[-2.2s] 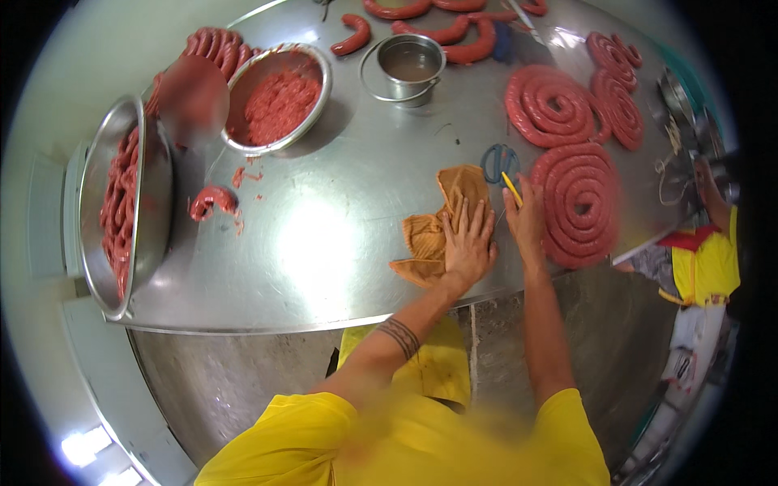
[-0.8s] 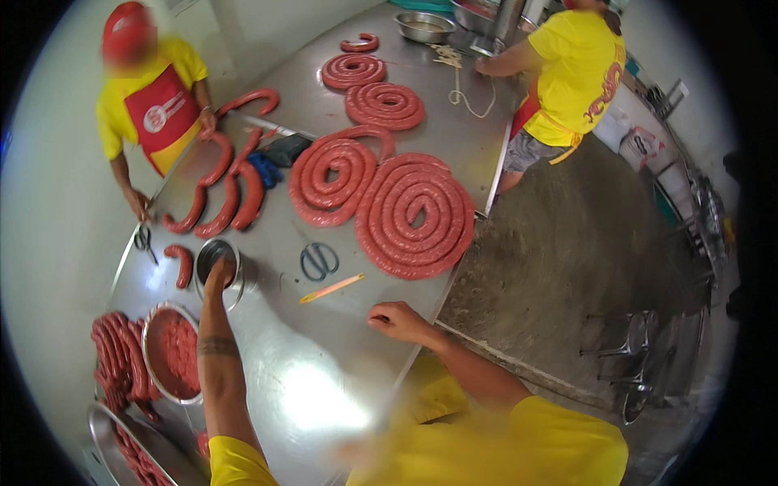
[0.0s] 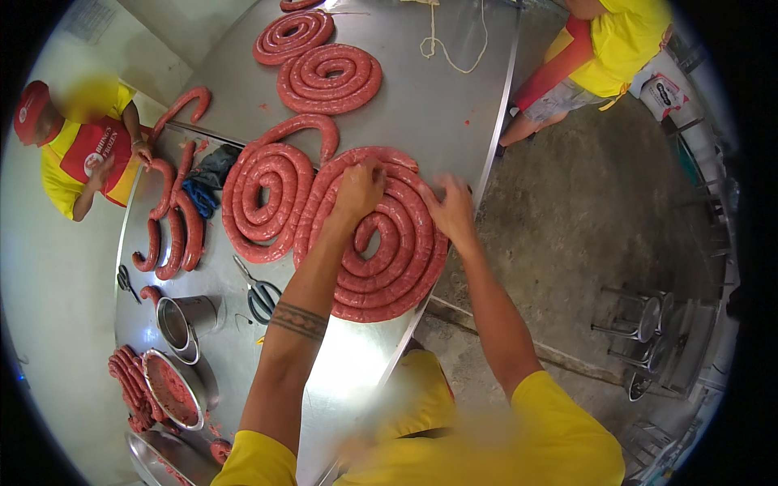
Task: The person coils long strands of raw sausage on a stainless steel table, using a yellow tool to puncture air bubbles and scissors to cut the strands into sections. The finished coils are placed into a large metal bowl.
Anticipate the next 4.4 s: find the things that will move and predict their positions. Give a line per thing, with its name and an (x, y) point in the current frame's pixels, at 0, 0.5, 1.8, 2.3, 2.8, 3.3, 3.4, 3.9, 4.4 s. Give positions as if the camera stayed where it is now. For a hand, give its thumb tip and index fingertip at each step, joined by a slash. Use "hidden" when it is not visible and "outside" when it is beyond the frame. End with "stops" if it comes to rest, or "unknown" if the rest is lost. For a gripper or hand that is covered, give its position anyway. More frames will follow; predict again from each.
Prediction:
left hand: (381, 180)/(379, 171) (368, 157)/(362, 138) (384, 158)/(397, 158) (409, 173)/(417, 179) (163, 378)/(156, 368) (318, 235)/(297, 217) (326, 237)/(300, 216) (341, 223)/(312, 206) (344, 213)/(341, 213)
right hand: (421, 192)/(438, 187) (422, 198)/(439, 189) (377, 164)/(394, 157) (388, 157)/(393, 137) (444, 191)/(453, 190) (421, 234)/(437, 226) (426, 229)/(431, 226) (425, 232)/(402, 230) (410, 226)/(393, 220)

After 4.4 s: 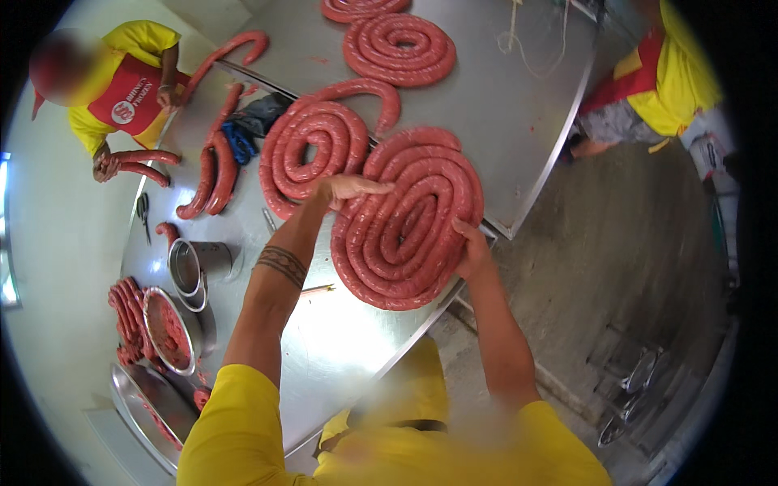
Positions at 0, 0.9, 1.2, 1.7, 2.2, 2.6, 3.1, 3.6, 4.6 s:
yellow needle tool with twine: (311, 290) (311, 290) (311, 290) (311, 290) (311, 290) (311, 290) (311, 290) (318, 273) (361, 304)
large sausage coil: (407, 221) (223, 338) (276, 341) (300, 343) (279, 324) (285, 320) (276, 325) (278, 316) (278, 317)
left hand: (391, 189)/(385, 187) (220, 409)/(213, 385) (260, 390)/(240, 371) (274, 394)/(254, 380) (244, 369)/(227, 361) (267, 381)/(264, 381) (279, 391)/(283, 388) (281, 396)/(288, 392) (283, 416)/(294, 408)
right hand: (456, 219)/(438, 208) (255, 388)/(231, 364) (301, 366)/(279, 366) (348, 413)/(326, 402) (271, 382)/(256, 366) (205, 248)/(212, 240) (271, 377)/(254, 363) (348, 284)/(343, 273) (291, 400)/(295, 406)

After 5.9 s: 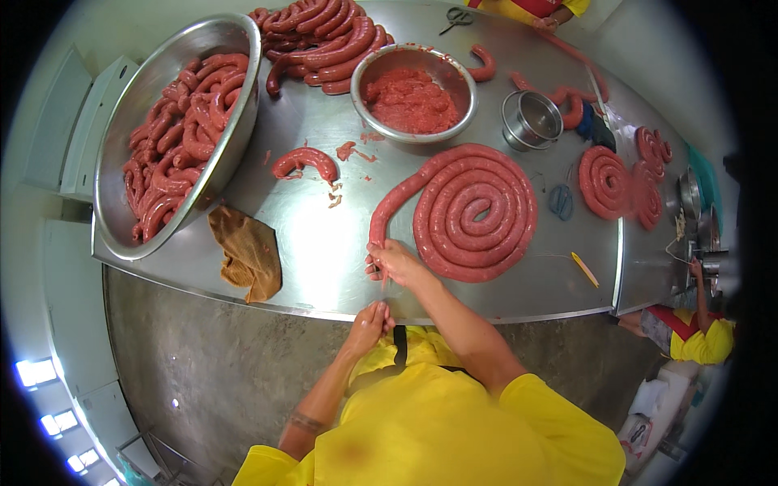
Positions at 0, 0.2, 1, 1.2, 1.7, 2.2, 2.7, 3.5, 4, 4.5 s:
yellow needle tool with twine: (585, 270) (585, 270) (585, 270) (585, 270) (585, 269) (640, 302) (380, 249) (489, 275) (393, 263) (547, 261)
left hand: (382, 295)/(387, 311) (345, 266)/(360, 285) (405, 273)/(421, 275) (390, 256)/(409, 250) (363, 255)/(365, 264) (395, 272)/(394, 279) (382, 269)/(392, 277) (369, 257)/(370, 255) (378, 262)/(382, 268) (359, 261)/(363, 263)
right hand: (368, 246)/(368, 256) (372, 255)/(369, 257) (400, 283)/(396, 282) (402, 270)/(398, 262) (566, 260)/(574, 254) (644, 297)/(639, 291) (377, 231)/(375, 227) (482, 276)/(475, 271) (385, 260)/(378, 238) (545, 265)/(540, 267)

